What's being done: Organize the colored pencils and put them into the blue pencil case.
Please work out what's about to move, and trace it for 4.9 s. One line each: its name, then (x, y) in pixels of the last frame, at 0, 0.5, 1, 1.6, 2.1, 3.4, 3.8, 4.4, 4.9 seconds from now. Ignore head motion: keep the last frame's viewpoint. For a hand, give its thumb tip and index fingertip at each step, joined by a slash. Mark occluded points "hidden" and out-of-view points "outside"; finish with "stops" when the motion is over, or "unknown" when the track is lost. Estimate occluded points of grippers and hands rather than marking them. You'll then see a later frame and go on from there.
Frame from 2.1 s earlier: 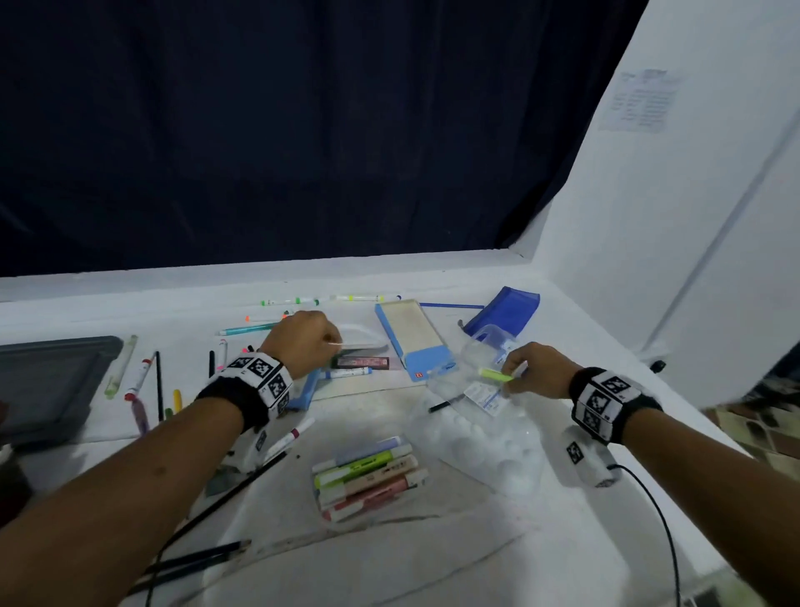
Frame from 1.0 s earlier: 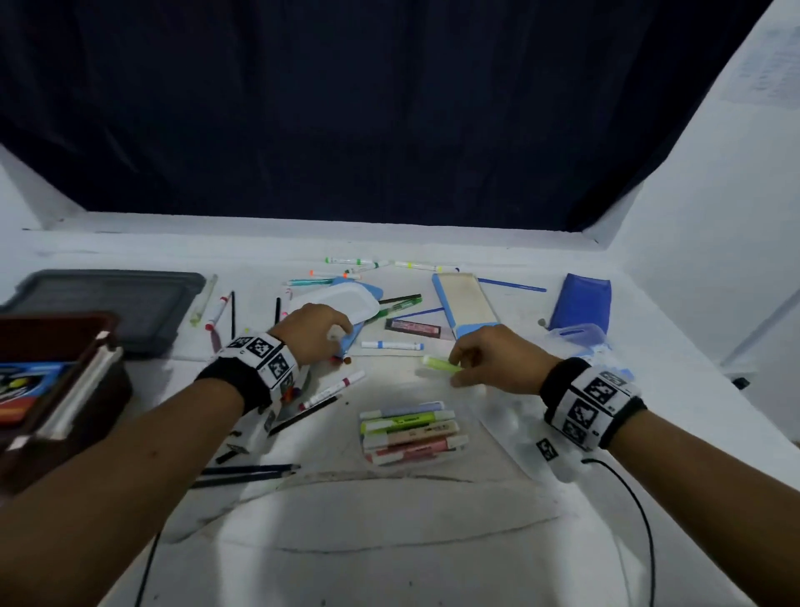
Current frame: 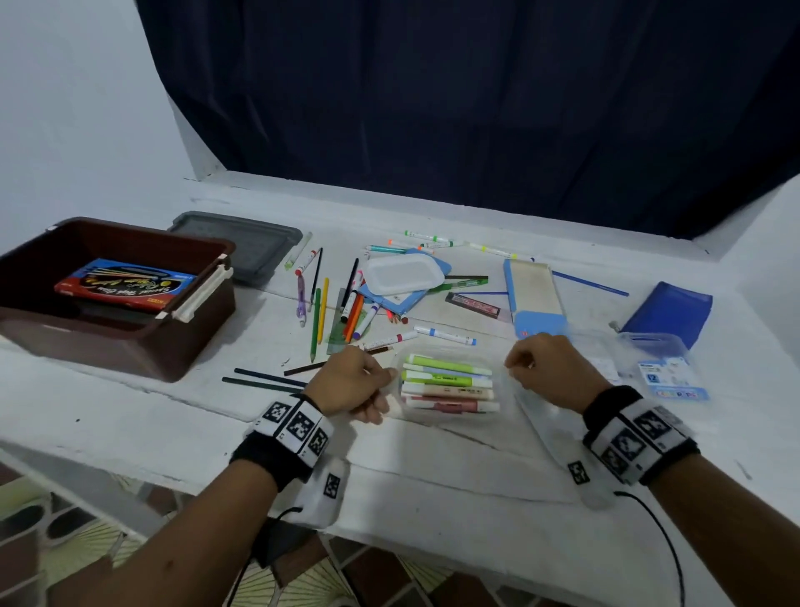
white plastic lid: (404, 273) (404, 273) (393, 273) (433, 241) (472, 263) (456, 361) (444, 374) (427, 379) (430, 381)
clear tub of highlighters: (450, 387) (450, 387) (450, 387) (450, 387) (450, 387) (419, 391) (435, 406) (423, 415) (425, 415)
flat blue printed carton: (402, 295) (402, 295) (391, 288) (427, 233) (442, 258) (430, 317) stops
yellow pencil: (322, 310) (322, 310) (310, 302) (314, 293) (311, 309) stops
green pencil: (315, 324) (315, 324) (298, 303) (298, 313) stops
left hand: (395, 369)/(385, 395) (342, 351)/(348, 336) (297, 359)/(297, 330) (305, 335)/(307, 318) (375, 336)/(376, 314) (395, 364)/(386, 394) (400, 385)/(385, 390) (381, 373)/(373, 376) (387, 367)/(391, 336)
right hand: (516, 367)/(509, 371) (516, 395)/(522, 395) (392, 311)/(386, 287) (442, 250)/(419, 223) (474, 277)/(466, 246) (432, 398)/(424, 378) (423, 409)/(407, 401) (480, 384)/(483, 385) (473, 387)/(481, 393)

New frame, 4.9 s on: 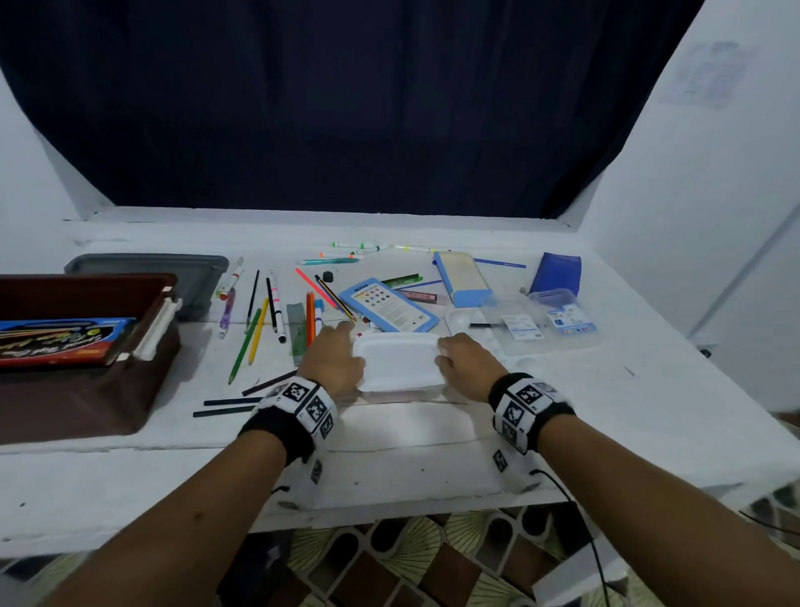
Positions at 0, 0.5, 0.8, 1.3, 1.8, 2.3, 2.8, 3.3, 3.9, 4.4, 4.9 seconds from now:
white plastic lid: (399, 362) (405, 358) (406, 357) (405, 359) (401, 363) (402, 390) (247, 342) outside outside outside outside
clear tub of highlighters: (400, 393) (408, 395) (408, 395) (408, 395) (402, 393) (403, 421) (257, 382) outside outside outside outside
left hand: (359, 359)/(354, 332) (398, 367)/(379, 329) (399, 365)/(380, 327) (399, 366)/(380, 328) (361, 362)/(351, 353) (355, 383)/(349, 403) (148, 361)/(158, 375) outside outside outside outside
right hand: (437, 357)/(442, 361) (418, 360)/(430, 331) (418, 362)/(428, 333) (418, 361)/(429, 331) (432, 359)/(448, 351) (443, 394)/(452, 395) (318, 339)/(321, 337) (84, 286)/(80, 267) (15, 305)/(32, 297) outside outside

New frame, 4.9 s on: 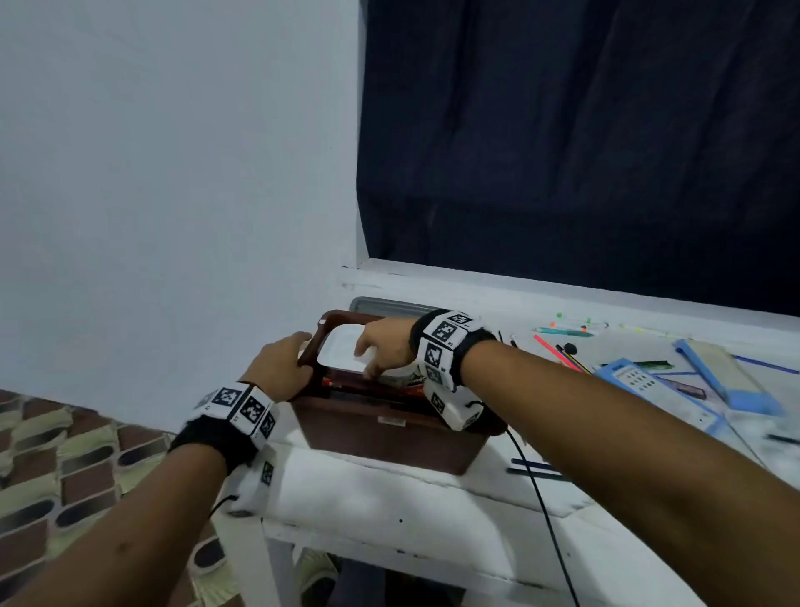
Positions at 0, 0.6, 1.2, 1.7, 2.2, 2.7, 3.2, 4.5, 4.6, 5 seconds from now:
clear hinged marker case: outside outside outside outside outside outside outside (730, 556) (719, 563) (700, 548)
left hand: (307, 367)/(310, 337) (534, 344)/(545, 346) (723, 430)/(720, 431) (756, 457)/(758, 444) (755, 457)/(758, 442) (755, 456)/(762, 443) outside (664, 525)/(650, 501) (651, 534)/(640, 508) (639, 517)/(612, 483)
right hand: (364, 375)/(357, 349) (580, 368)/(572, 365) outside outside outside outside outside outside outside outside/(799, 534)

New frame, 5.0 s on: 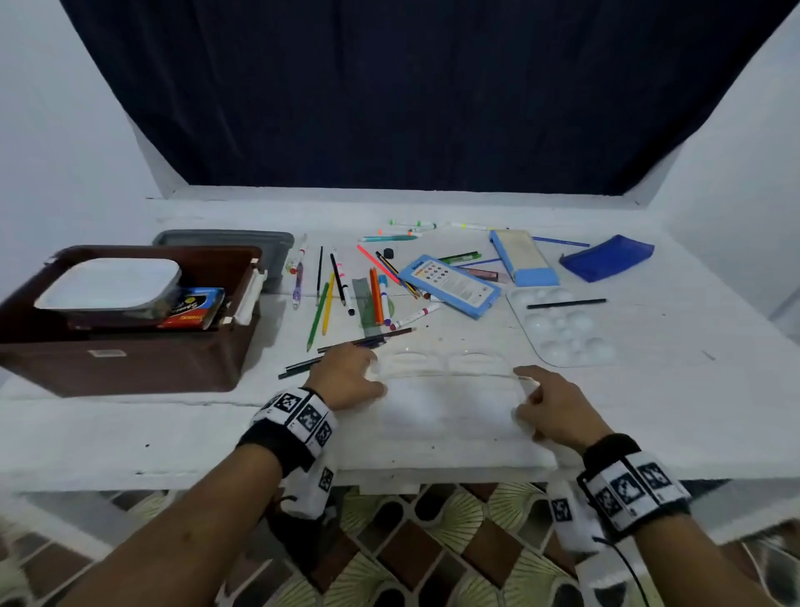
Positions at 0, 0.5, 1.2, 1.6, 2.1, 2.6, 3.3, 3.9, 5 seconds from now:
clear hinged marker case: (448, 400) (440, 381) (412, 373) (407, 382) (431, 379) stops
white marker with purple cap: (385, 302) (385, 302) (385, 302) (385, 302) (394, 298) (403, 294) (380, 359) (378, 383) (379, 383)
white marker with red cap: (416, 315) (416, 315) (403, 319) (419, 283) (462, 277) (459, 299) (460, 367) (457, 378) (453, 378)
left hand: (386, 388)/(377, 364) (379, 371)/(363, 352) (371, 357)/(357, 353) (370, 341)/(355, 345) (398, 301)/(376, 281) (404, 293)/(397, 300) (378, 359)/(379, 345) (378, 377)/(381, 344) (378, 381)/(374, 355)
right hand: (521, 410)/(513, 372) (502, 381)/(498, 355) (402, 309)/(411, 319) (410, 276)/(413, 278) (458, 273)/(462, 270) (462, 286)/(468, 278) (459, 371)/(460, 382) (458, 384)/(464, 392) (441, 380)/(461, 367)

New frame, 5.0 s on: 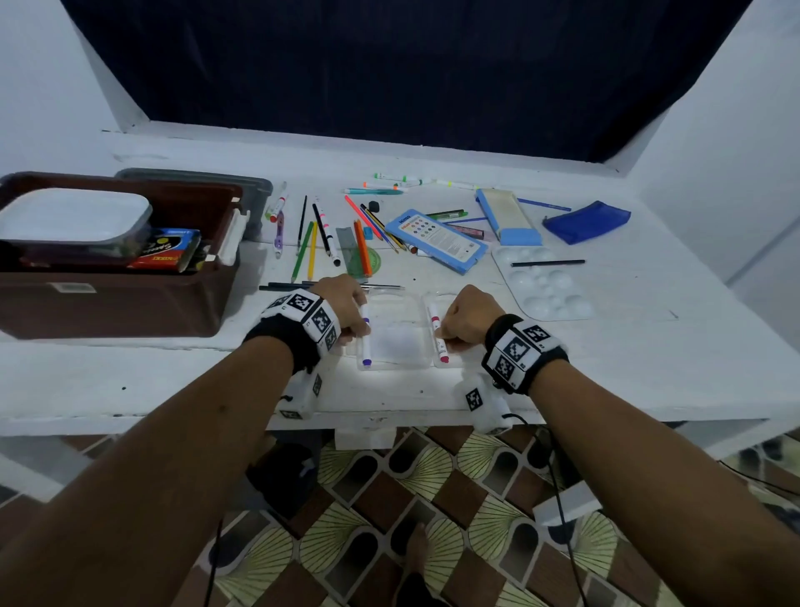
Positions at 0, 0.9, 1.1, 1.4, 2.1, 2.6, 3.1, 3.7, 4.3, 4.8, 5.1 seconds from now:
white marker with pink cap: (324, 221) (324, 221) (324, 221) (324, 221) (324, 221) (343, 211) (369, 197) (378, 328) (376, 337) stops
white marker with black cap: (334, 248) (334, 248) (334, 248) (334, 248) (366, 207) (387, 191) (422, 204) (459, 325) (456, 332) stops
left hand: (368, 332)/(363, 307) (358, 311)/(356, 289) (332, 266)/(326, 267) (299, 242)/(292, 244) (321, 204)/(306, 204) (337, 197)/(323, 199) (367, 181)/(363, 193) (383, 312)/(376, 298) (389, 322)/(373, 306) (387, 324)/(370, 307) (394, 343)/(369, 309)
right hand: (429, 333)/(447, 321) (419, 284)/(433, 293) (387, 251)/(398, 259) (338, 235)/(351, 242) (367, 210)/(377, 201) (390, 200)/(399, 200) (420, 214)/(418, 215) (461, 337)/(474, 345) (453, 342)/(467, 348) (445, 345)/(460, 358) (445, 344)/(463, 355)

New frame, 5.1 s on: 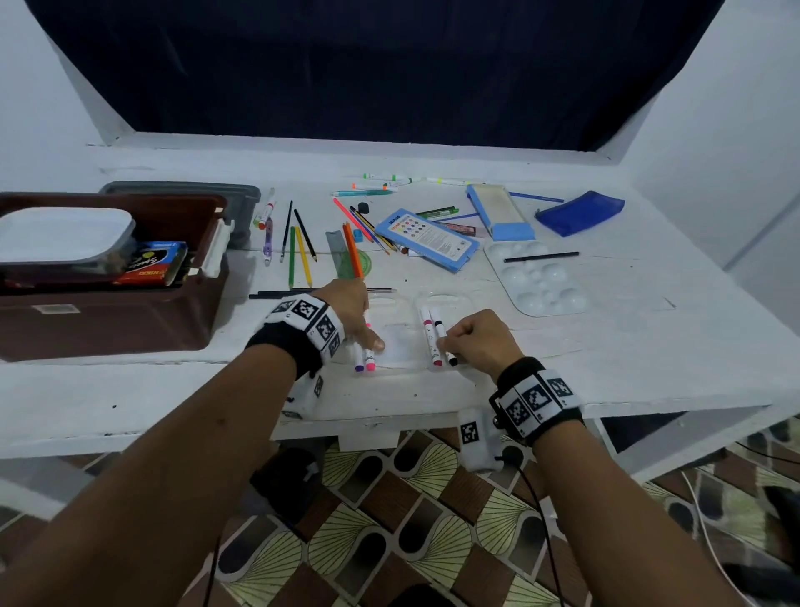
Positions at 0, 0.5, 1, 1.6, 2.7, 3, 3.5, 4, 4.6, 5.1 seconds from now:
flat blue printed carton: (426, 239) (426, 239) (426, 239) (426, 239) (426, 239) (426, 239) (426, 239) (426, 239) (425, 237) (460, 196)
left hand: (386, 348)/(361, 313) (378, 358)/(363, 317) (376, 356)/(365, 320) (374, 345)/(365, 315) (382, 352)/(361, 321) (380, 364)/(357, 335) (359, 388)/(359, 319) (378, 348)/(356, 323) (386, 258)/(386, 251) (384, 260)/(383, 246)
right hand: (438, 345)/(456, 356) (434, 340)/(445, 341) (441, 345)/(447, 348) (438, 344)/(435, 301) (413, 350)/(426, 311) (413, 350)/(425, 311) (434, 386)/(422, 304) (431, 377)/(421, 304) (448, 262)/(451, 237) (466, 228)/(480, 208)

